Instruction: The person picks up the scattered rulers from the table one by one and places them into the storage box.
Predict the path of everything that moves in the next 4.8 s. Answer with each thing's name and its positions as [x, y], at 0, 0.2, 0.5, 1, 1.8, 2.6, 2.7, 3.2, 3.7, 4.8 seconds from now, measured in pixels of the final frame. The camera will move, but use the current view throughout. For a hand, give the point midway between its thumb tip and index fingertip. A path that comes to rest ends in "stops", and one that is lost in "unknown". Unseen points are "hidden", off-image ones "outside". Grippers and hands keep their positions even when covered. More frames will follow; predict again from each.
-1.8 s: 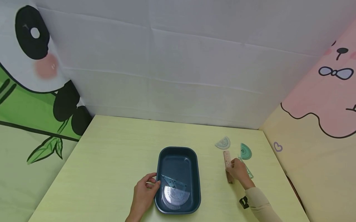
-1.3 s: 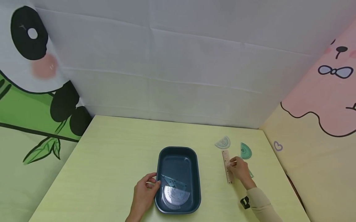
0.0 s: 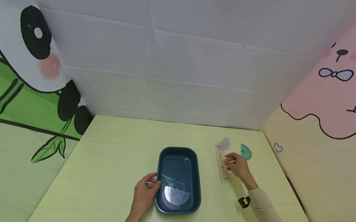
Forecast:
pink transparent straight ruler: [224, 164] [222, 163] [219, 161] [214, 159] [204, 157] [193, 160] [192, 161] [188, 164] [185, 168] [177, 174]
right hand: [220, 159] [218, 158] [215, 157] [211, 155] [200, 154] [189, 156] [188, 157] [183, 160] [179, 164] [172, 169]

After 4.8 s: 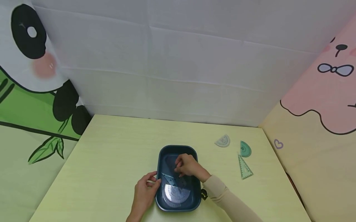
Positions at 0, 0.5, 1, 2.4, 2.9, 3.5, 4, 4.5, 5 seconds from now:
right hand: [171, 168] [170, 170] [170, 171] [172, 162] [174, 156] [182, 151] [189, 150] [197, 150] [205, 151]

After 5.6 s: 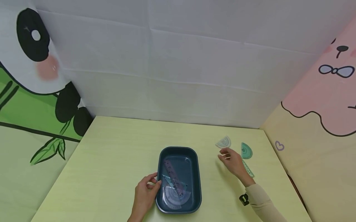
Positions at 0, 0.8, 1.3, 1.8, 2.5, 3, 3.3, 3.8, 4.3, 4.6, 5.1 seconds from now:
green transparent triangle ruler: [247, 170] [247, 170] [247, 170] [245, 170] [245, 170] [245, 170] [245, 170] [248, 179] stops
right hand: [214, 153] [224, 156] [229, 160] [235, 162] [240, 167] [240, 167] [240, 168] [240, 168] [241, 171] [242, 173] [243, 176]

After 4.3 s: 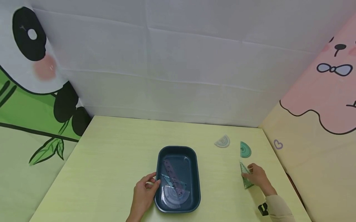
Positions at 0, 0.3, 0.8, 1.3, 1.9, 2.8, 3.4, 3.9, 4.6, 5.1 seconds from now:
green transparent triangle ruler: [246, 178] [246, 178] [246, 178] [246, 178] [244, 177] [238, 170] [236, 166] [232, 163] [223, 160] [216, 159]
right hand: [240, 170] [240, 172] [242, 175] [242, 175] [242, 172] [237, 165] [234, 161] [230, 158] [221, 155] [214, 154]

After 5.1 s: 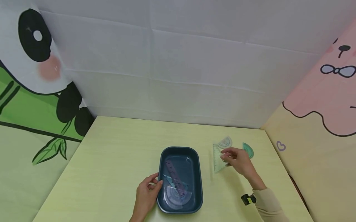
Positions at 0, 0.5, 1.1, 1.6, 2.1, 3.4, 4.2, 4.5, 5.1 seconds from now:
green transparent triangle ruler: [219, 160] [210, 160] [203, 162] [196, 164] [191, 165] [183, 170] [182, 173] stops
right hand: [217, 155] [209, 155] [201, 155] [194, 157] [188, 158] [180, 162] [178, 166] [177, 167] [180, 169]

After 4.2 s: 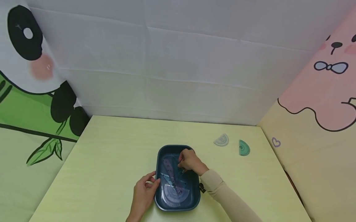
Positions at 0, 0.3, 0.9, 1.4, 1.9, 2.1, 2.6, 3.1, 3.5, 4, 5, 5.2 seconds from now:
right hand: [175, 164] [174, 165] [177, 167] [176, 165] [175, 160] [176, 158] [179, 152] [186, 147] [191, 146] [198, 145] [205, 140] [206, 139]

